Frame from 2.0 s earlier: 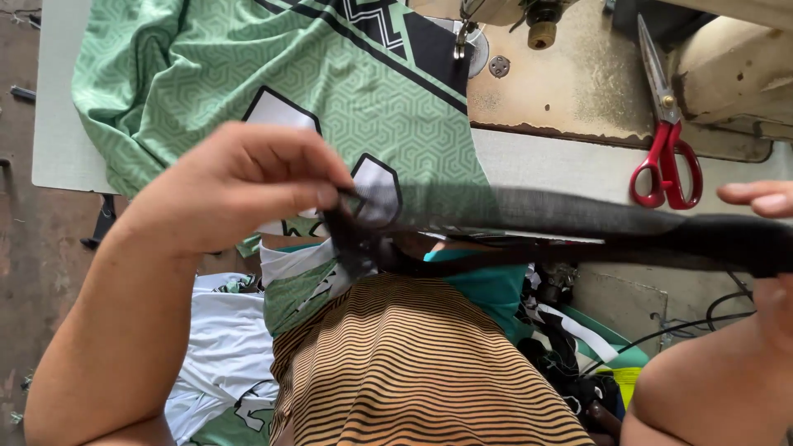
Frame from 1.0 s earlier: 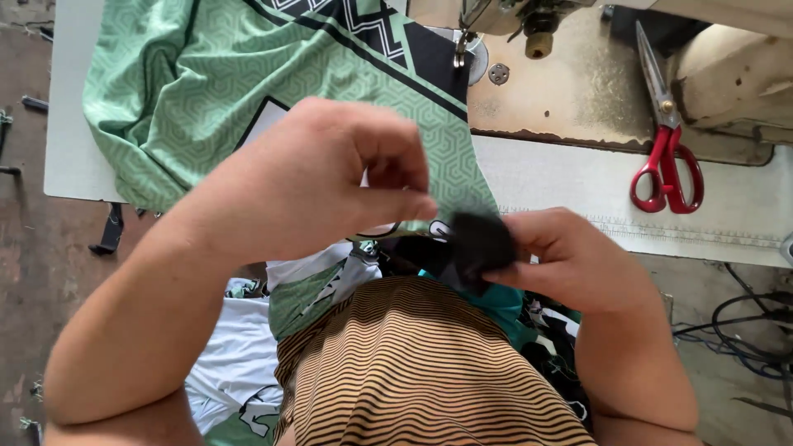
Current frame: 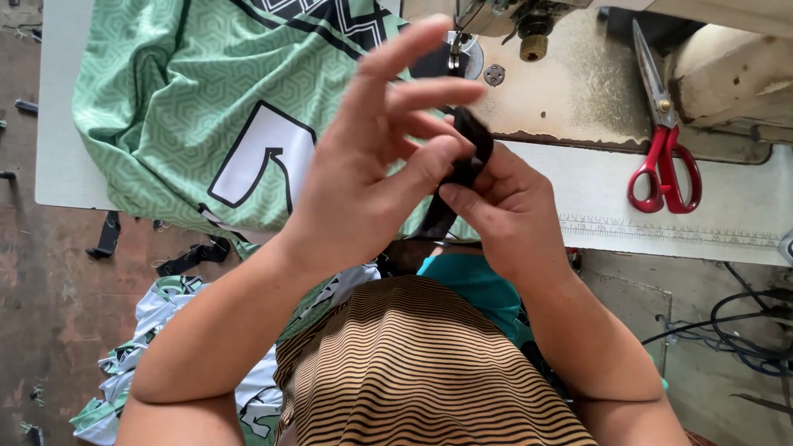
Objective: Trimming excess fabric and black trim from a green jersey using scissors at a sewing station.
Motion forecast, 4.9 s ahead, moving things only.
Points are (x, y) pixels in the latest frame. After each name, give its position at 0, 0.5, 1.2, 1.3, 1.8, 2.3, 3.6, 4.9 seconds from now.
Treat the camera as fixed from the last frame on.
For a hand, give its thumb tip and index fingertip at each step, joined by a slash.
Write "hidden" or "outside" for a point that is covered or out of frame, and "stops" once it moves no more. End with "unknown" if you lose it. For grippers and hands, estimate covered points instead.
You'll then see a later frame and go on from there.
green and white patterned jersey: (266, 121) (266, 121) (266, 121) (266, 121) (266, 121) (266, 121) (272, 106) (283, 115)
black trim strip: (458, 173) (439, 161) (436, 130) (438, 124) (436, 134) (433, 138) (446, 158) (443, 149)
left hand: (455, 142)/(434, 34) (433, 120)/(447, 115) (400, 44)/(395, 49) (418, 38)/(416, 35) (426, 54)/(420, 52) (433, 48)/(431, 46) (454, 93)/(448, 36) (444, 127)/(433, 124)
right hand: (441, 189)/(451, 132) (425, 199)/(448, 186) (453, 190)/(478, 136) (450, 180)/(459, 167) (441, 147)/(439, 151) (440, 146)/(434, 146) (457, 165)/(454, 135) (558, 56)/(560, 65)

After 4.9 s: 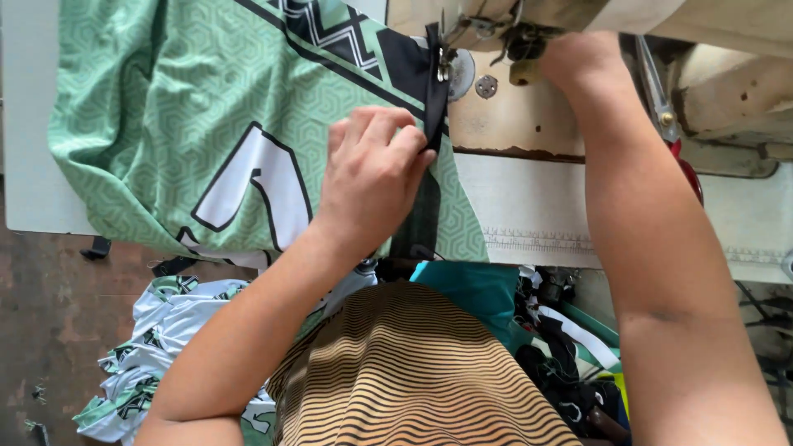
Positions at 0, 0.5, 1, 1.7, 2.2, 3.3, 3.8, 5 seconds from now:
green and white patterned jersey: (260, 134) (260, 134) (260, 134) (260, 134) (260, 134) (261, 131) (265, 140) (278, 131)
black trim strip: (428, 173) (447, 168) (427, 189) (453, 221) (555, 191) (439, 179) (494, 174) (432, 162)
piece of white thread: hidden hidden (528, 82) (517, 129) hidden hidden hidden hidden
left hand: (428, 150)/(416, 148) (451, 237)/(451, 171) (436, 277)/(444, 225) (468, 313)/(480, 255) (449, 213)/(431, 156) (423, 210)/(437, 130) (447, 217)/(422, 150) (428, 173)/(435, 118)
right hand: (555, 56)/(557, 64) (477, 41)/(478, 28) (521, 77)/(540, 101) (576, 81)/(548, 29) (550, 145)/(549, 140) (456, 198)/(440, 182) (506, 166)/(500, 150) (440, 172)/(442, 148)

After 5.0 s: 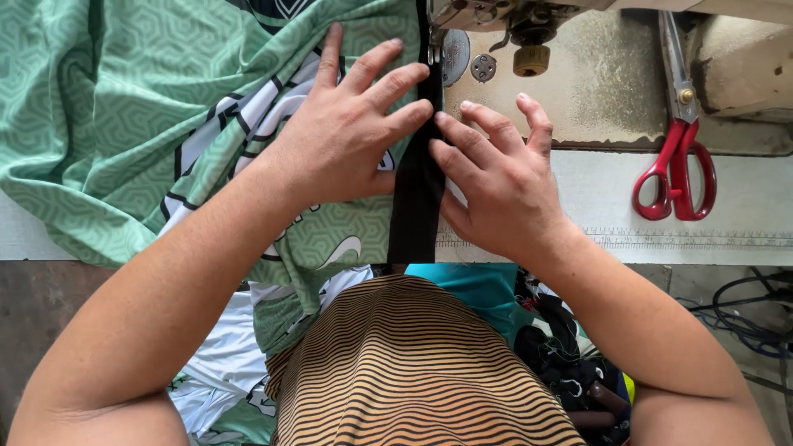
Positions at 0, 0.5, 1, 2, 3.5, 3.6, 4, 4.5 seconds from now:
green and white patterned jersey: (248, 130) (239, 115) (219, 134) (288, 154) hidden hidden (227, 131) (214, 157)
black trim strip: (421, 167) (422, 159) (419, 162) (450, 225) stops
left hand: (418, 171)/(424, 108) (406, 145)/(419, 85) (398, 155)/(399, 94) (314, 284)/(310, 273) unknown

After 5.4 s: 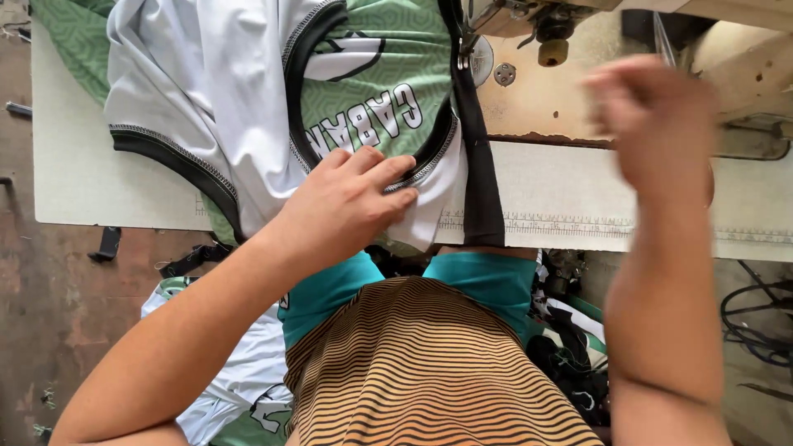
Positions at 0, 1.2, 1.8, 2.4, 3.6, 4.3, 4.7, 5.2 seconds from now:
green and white patterned jersey: (273, 118) (304, 126) (286, 121) (288, 127) (311, 123) (300, 111) (303, 109) (302, 118)
black trim strip: (480, 167) (277, 192) (282, 119) (282, 119) (282, 119) (282, 119) (282, 119) (382, 72)
piece of white thread: (592, 118) (604, 189) stops
left hand: (390, 208)/(409, 193) (320, 133)/(320, 119) (424, 208)/(429, 141) (435, 225)/(429, 158) (459, 179)/(459, 152) (452, 196)/(467, 138) (446, 199)/(468, 138) (363, 57)/(359, 59)
right hand: (604, 80)/(594, 86) (443, 342)/(427, 303) (485, 222)/(484, 215) (439, 236)/(446, 239) (436, 259)/(439, 260) (466, 158)/(467, 135) (463, 165)/(469, 133) (458, 171)/(471, 137)

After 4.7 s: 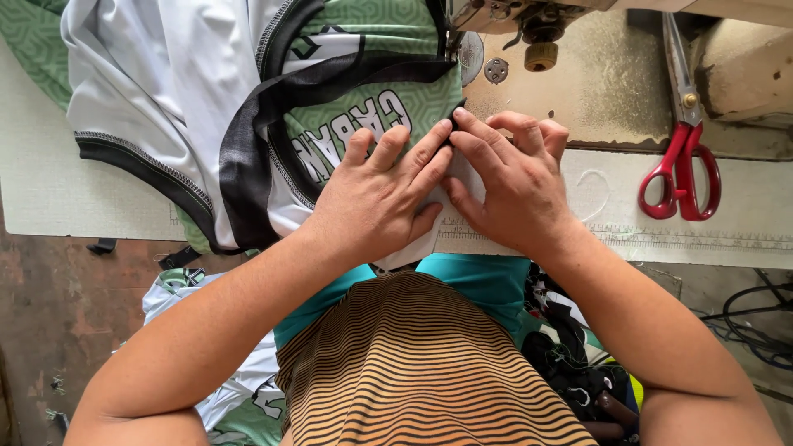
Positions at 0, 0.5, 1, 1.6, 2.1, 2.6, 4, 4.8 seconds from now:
black trim strip: (248, 124) (356, 72) (367, 78) (446, 129) (449, 117) (443, 105) (436, 177) (523, 142)
left hand: (431, 205)/(451, 142) (336, 55)/(332, 57) (361, 82)/(352, 72) (420, 157)/(418, 170) (440, 173)/(436, 169) (420, 178)/(424, 169) (441, 243)/(422, 153) (429, 191)/(431, 142)
right hand: (447, 171)/(452, 137) (441, 176)/(455, 141) (441, 177)/(455, 141) (443, 174)/(456, 138) (447, 175)/(462, 144) (437, 175)/(446, 117) (468, 200)/(490, 163) (533, 109)/(542, 104)

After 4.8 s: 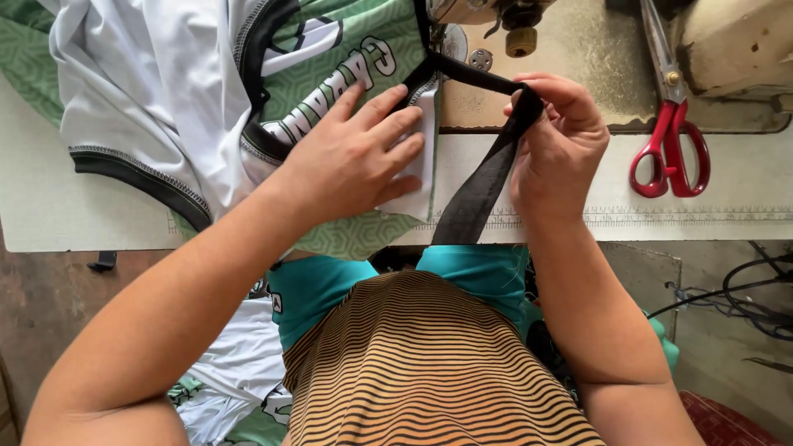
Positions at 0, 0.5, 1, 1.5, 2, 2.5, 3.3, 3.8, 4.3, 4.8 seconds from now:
green and white patterned jersey: (248, 124) (242, 124) (247, 120) (242, 119) (242, 110) (250, 107) (243, 125) (242, 115) (244, 118) (240, 104)
black trim strip: (511, 130) (431, 163) (433, 158) (432, 158) (431, 151) (436, 157) (425, 164) (500, 134) (427, 152) (425, 151)
left hand: (424, 186)/(422, 137) (424, 191)/(427, 136) (425, 187)/(421, 140) (423, 190)/(422, 141) (424, 170)/(422, 115) (423, 158)/(422, 109) (427, 200)/(400, 118) (420, 156)/(426, 137) (420, 171)/(427, 127) (411, 153)/(423, 108)

